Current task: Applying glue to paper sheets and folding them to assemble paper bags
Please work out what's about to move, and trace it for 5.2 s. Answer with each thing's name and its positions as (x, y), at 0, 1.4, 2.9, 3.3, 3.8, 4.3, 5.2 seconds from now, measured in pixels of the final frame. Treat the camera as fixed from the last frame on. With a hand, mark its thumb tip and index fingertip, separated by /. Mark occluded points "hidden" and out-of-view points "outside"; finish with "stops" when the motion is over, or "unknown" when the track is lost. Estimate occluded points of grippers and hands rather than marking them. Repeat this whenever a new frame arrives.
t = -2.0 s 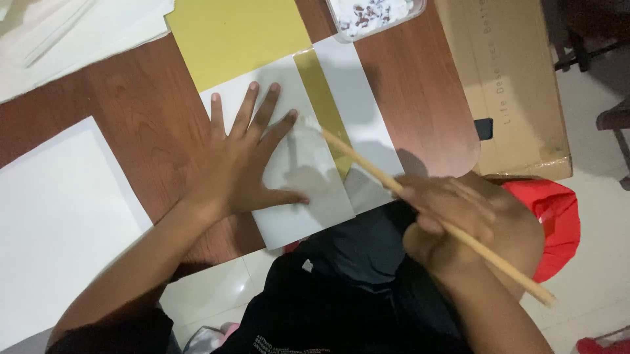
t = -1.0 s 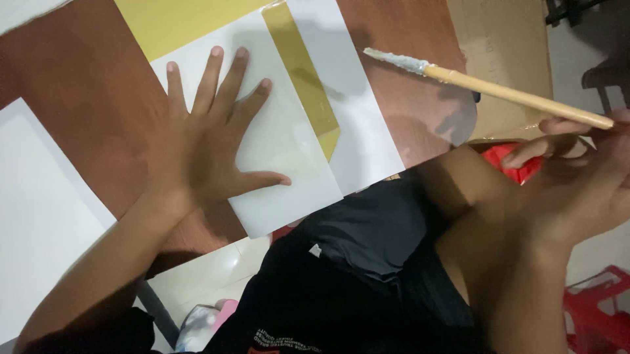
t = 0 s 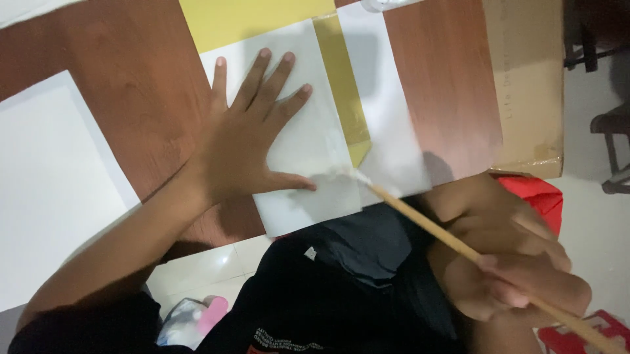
wooden glue brush: (482, 262) (472, 278) (479, 274) (451, 206) (466, 230) (515, 125) (495, 18)
right hand: (510, 288)/(500, 264) (477, 280)/(478, 272) (477, 263)/(460, 255) (432, 191)/(434, 187) (442, 202)/(438, 201) (568, 154)/(564, 125) (542, 42)/(494, 21)

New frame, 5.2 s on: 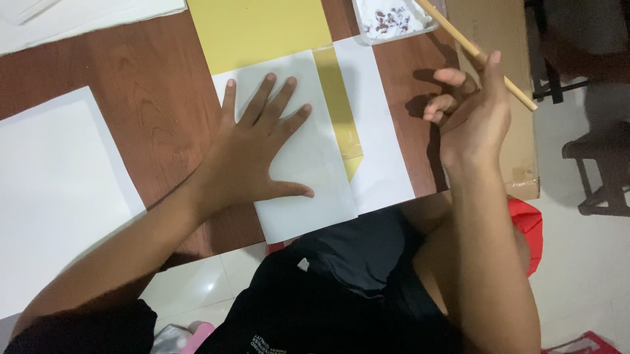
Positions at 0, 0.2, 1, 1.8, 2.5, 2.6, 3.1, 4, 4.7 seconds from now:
folded white paper bag: (313, 140) (314, 140) (310, 147) (311, 149) (290, 154) stops
left hand: (315, 198)/(308, 106) (315, 196)/(308, 104) (304, 199)/(300, 114) (301, 177)/(295, 103) stops
right hand: (504, 64)/(466, 48) (485, 71)/(457, 69) (378, 211)/(390, 216) (369, 205)/(388, 164) (364, 218)/(341, 181) (364, 220)/(339, 182) (352, 224)/(334, 187) (347, 223)/(329, 194) (339, 236)/(325, 201)

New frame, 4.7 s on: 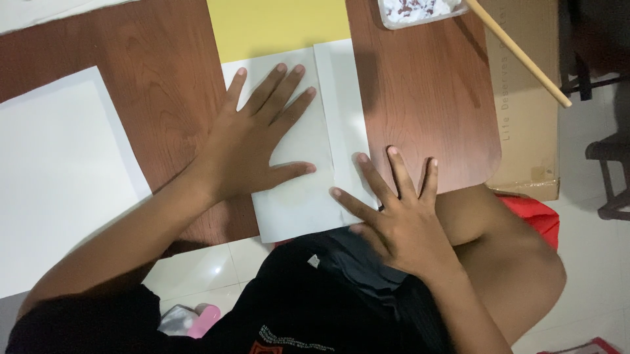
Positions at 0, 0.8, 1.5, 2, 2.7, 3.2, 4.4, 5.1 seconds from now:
folded white paper bag: (303, 141) (300, 142) (299, 146) (301, 147) (302, 148) (300, 149) (302, 140) (333, 140)
yellow cardboard template: (283, 39) (282, 36) (292, 28) stops
left hand: (312, 166)/(309, 89) (312, 167)/(308, 90) (310, 170)/(308, 92) (309, 148)/(305, 82) (301, 121)/(309, 75) (294, 120)/(316, 85) (291, 114)/(318, 81) (316, 246)/(350, 170)
right hand: (347, 228)/(335, 192) (368, 206)/(359, 164) (346, 161)/(349, 104) (349, 147)/(347, 107) (319, 117)/(333, 88) (315, 182)/(320, 125) (325, 294)/(335, 225) (379, 167)/(382, 131)

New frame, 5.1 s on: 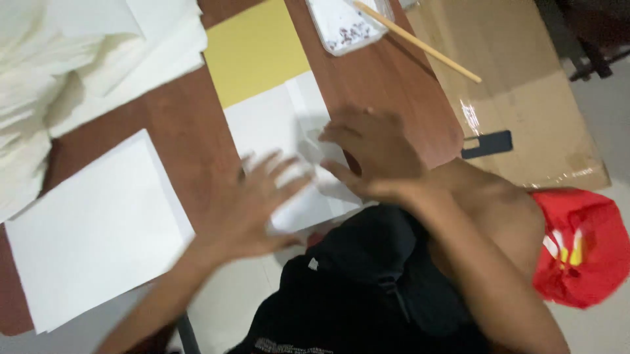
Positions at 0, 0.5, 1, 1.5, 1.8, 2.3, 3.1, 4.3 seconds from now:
folded white paper bag: (292, 152) (287, 148) (285, 151) (290, 161) (289, 162) (290, 167) (293, 164) (293, 146)
left hand: (302, 244)/(312, 174) (283, 219)/(289, 175) (261, 205)/(285, 166) (277, 199)/(279, 147) (273, 191)/(283, 156) (290, 179)/(294, 173) (279, 149)/(285, 155) (298, 180)/(295, 142)
right hand: (331, 166)/(326, 138) (340, 216)/(328, 163) (343, 204)/(328, 174) (317, 184)/(309, 150) (321, 187)/(310, 157) (307, 201)/(310, 165) (313, 165)/(328, 166) (306, 143)/(316, 138)

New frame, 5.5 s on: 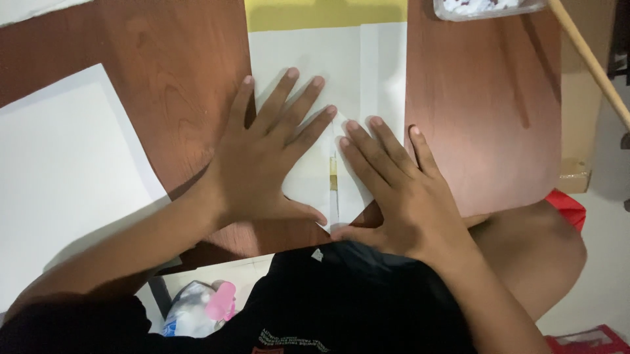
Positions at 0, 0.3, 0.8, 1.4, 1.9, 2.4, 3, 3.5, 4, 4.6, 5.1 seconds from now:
wooden glue brush: (587, 53) (587, 53) (587, 53) (587, 53) (587, 53) outside outside (528, 140) (501, 172) (476, 180) (488, 191)
left hand: (328, 219)/(332, 106) (331, 223)/(326, 99) (333, 233)/(342, 113) (302, 141)/(333, 101) (301, 128)/(327, 101) (300, 133)/(324, 107) (300, 140)/(324, 106) (318, 191)/(326, 103) (308, 151)/(326, 105) (314, 165)/(324, 106) (314, 166)/(323, 105)
right hand: (329, 238)/(345, 140) (330, 239)/(345, 136) (320, 233)/(343, 127) (349, 244)/(359, 170) (626, 102)/(588, 66) outside outside outside outside/(596, 177) (526, 186)/(519, 179) (530, 206)/(531, 188)

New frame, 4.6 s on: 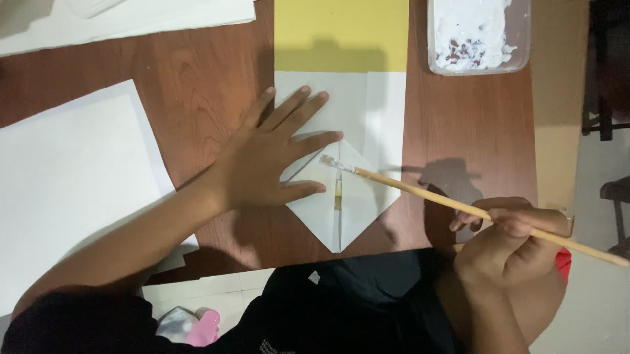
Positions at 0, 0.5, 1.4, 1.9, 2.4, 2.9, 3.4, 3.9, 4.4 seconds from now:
wooden glue brush: (474, 211) (486, 223) (509, 243) (511, 251) (505, 245) (523, 246) (487, 254) (495, 247) (535, 262)
right hand: (519, 221)/(512, 213) (522, 239)/(523, 221) (548, 263)/(548, 244) (548, 272)/(552, 253) (536, 240)/(479, 247) (570, 248)/(560, 247) (501, 243)/(511, 229) (516, 251)/(491, 236) (566, 265)/(558, 248)

